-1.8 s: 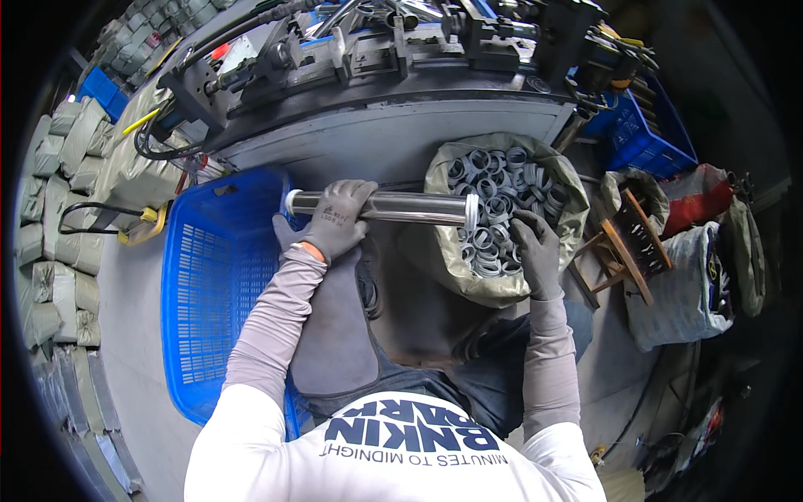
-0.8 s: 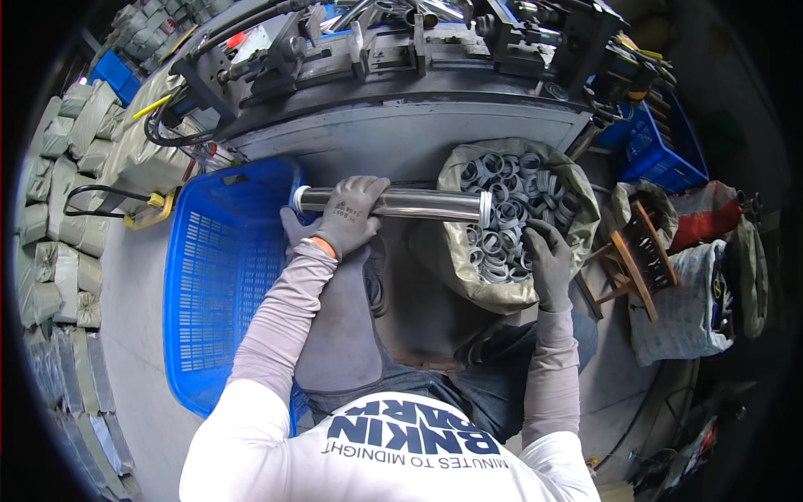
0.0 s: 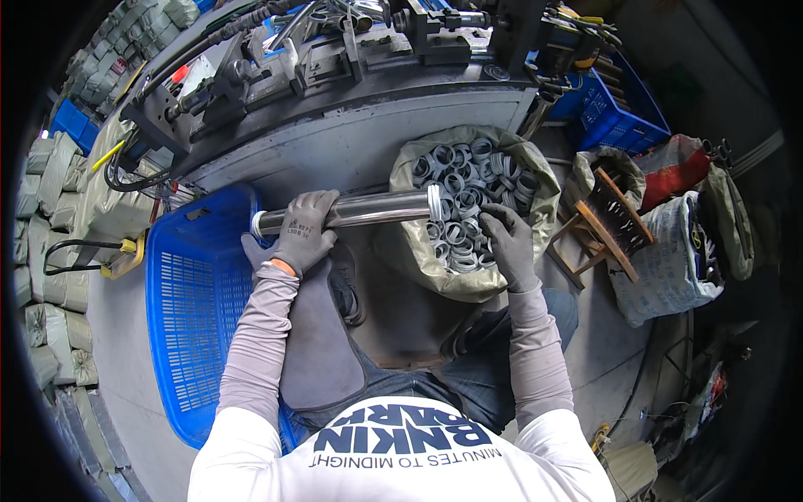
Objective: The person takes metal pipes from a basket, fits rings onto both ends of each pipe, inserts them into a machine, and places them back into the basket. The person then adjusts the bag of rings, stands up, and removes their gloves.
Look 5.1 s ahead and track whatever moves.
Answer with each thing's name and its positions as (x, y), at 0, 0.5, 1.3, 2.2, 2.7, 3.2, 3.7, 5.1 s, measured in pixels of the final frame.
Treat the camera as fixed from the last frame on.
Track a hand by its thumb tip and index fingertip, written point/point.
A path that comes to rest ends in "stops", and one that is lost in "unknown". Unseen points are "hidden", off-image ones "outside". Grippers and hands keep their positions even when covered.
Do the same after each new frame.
shiny metal pipe with end rings: (348, 211) (348, 211) (347, 212) (347, 210) (347, 210) (323, 31) (318, 42) hidden
gray cloth pad with yellow-green underside: (319, 336) (319, 336) (319, 336) (319, 336) (319, 336) (319, 336) (319, 336) (339, 286)
left hand: (329, 232)/(335, 195) (328, 233)/(333, 193) (329, 232)/(335, 194) (330, 229)/(335, 192) (331, 230)/(336, 192) (305, 47)/(312, 17) (308, 56)/(313, 30) (361, 246)/(355, 221)
right hand: (486, 218)/(484, 209) (485, 218)/(484, 210) (491, 216)/(487, 206) (490, 217)/(486, 207) (491, 217)/(487, 208) (495, 214)/(492, 206) (494, 217)/(490, 208) (492, 250)/(487, 241)

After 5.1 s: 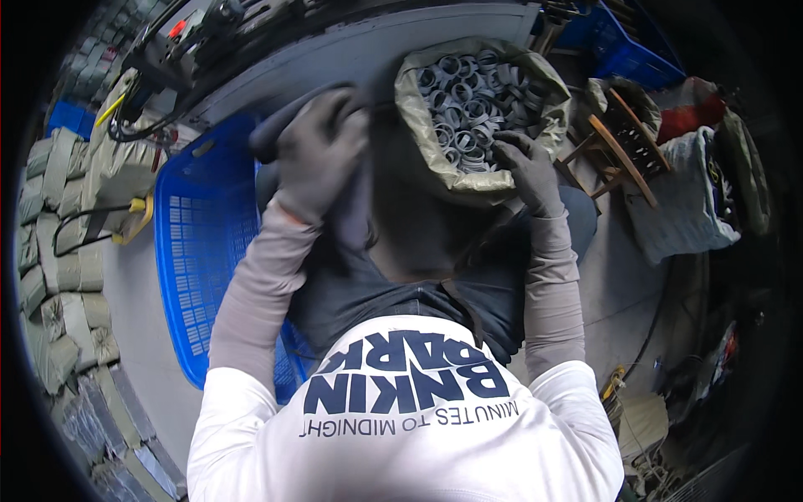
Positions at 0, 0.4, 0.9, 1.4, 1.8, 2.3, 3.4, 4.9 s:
gray cloth pad with yellow-green underside: (336, 163) (479, 164) (474, 153) (630, 106) (597, 143) (595, 145) (631, 144) (628, 148)
left hand: (359, 119)/(353, 100) (451, 151)/(431, 135) (409, 128)/(377, 112) (379, 139)/(358, 122) (389, 151)/(371, 132) (394, 147)/(379, 128) (400, 105)/(378, 109) (409, 73)/(380, 57)
right hand: (501, 143)/(495, 137) (528, 160)/(530, 151) (479, 186)/(478, 173) (668, 119)/(673, 110) (602, 161)/(611, 160) (595, 162)/(610, 155) (593, 104)/(615, 103) (533, 88)/(553, 63)

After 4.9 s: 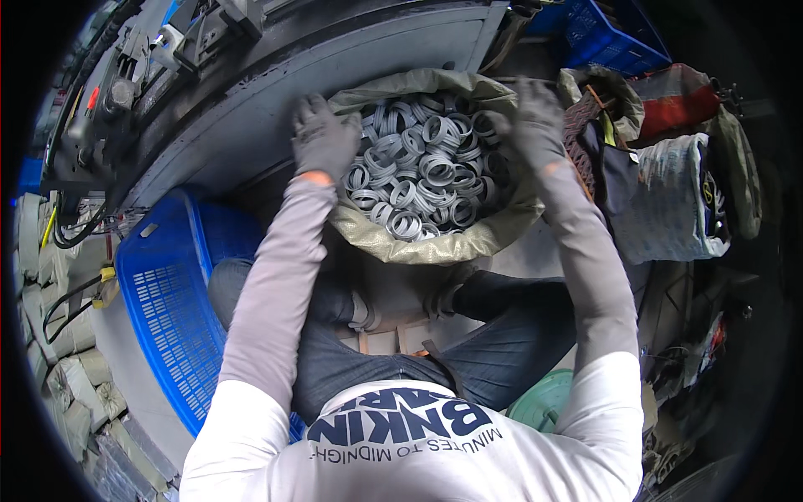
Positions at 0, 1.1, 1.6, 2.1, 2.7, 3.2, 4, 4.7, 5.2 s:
green woven sack of gray rings: (429, 167) (425, 165) (426, 166) (441, 150) (415, 159) (425, 167) (434, 166) (442, 163) (442, 163)
left hand: (344, 118)/(306, 101) (366, 210)/(329, 201) (355, 211)/(352, 216) (411, 233)/(411, 221) (332, 170)/(322, 171) (315, 139)/(309, 130) (340, 151)/(338, 154) (284, 267)/(297, 238) (322, 293)/(327, 263)
right hand: (502, 115)/(527, 80) (510, 181)/(528, 178) (522, 186)/(546, 191) (506, 214)/(505, 207) (501, 139)/(513, 137) (521, 99)/(529, 94) (469, 162)/(471, 158) (423, 229)/(428, 217) (433, 255)/(435, 251)

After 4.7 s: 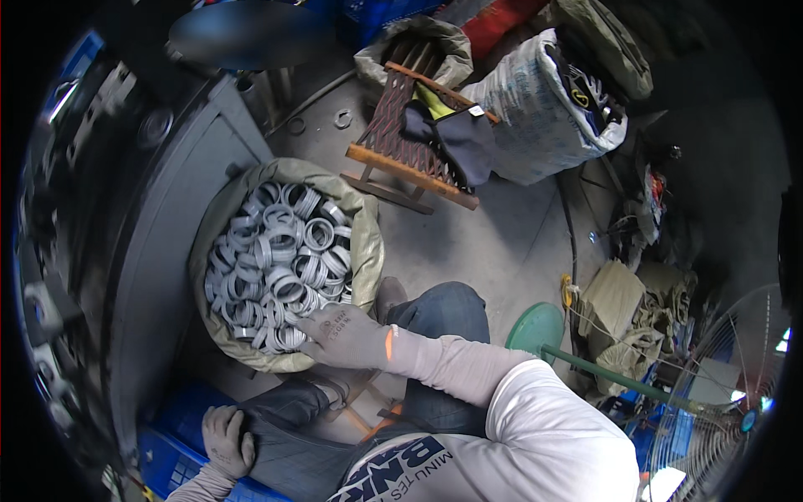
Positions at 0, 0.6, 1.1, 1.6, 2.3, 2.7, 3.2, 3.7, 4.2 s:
left hand: (250, 441)/(239, 417) (287, 446)/(272, 424) outside/(232, 498) unknown
right hand: (311, 350)/(308, 330) (333, 366)/(335, 350) (490, 331)/(476, 326) outside/(480, 71) unknown

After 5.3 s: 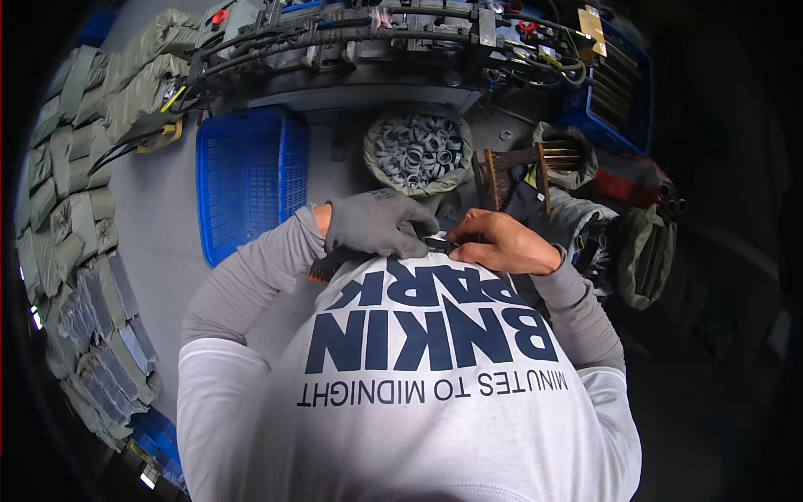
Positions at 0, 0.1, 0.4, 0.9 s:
right hand: (460, 255)/(455, 239) (457, 252)/(451, 239) (446, 252)/(446, 236) (452, 247)/(448, 224)

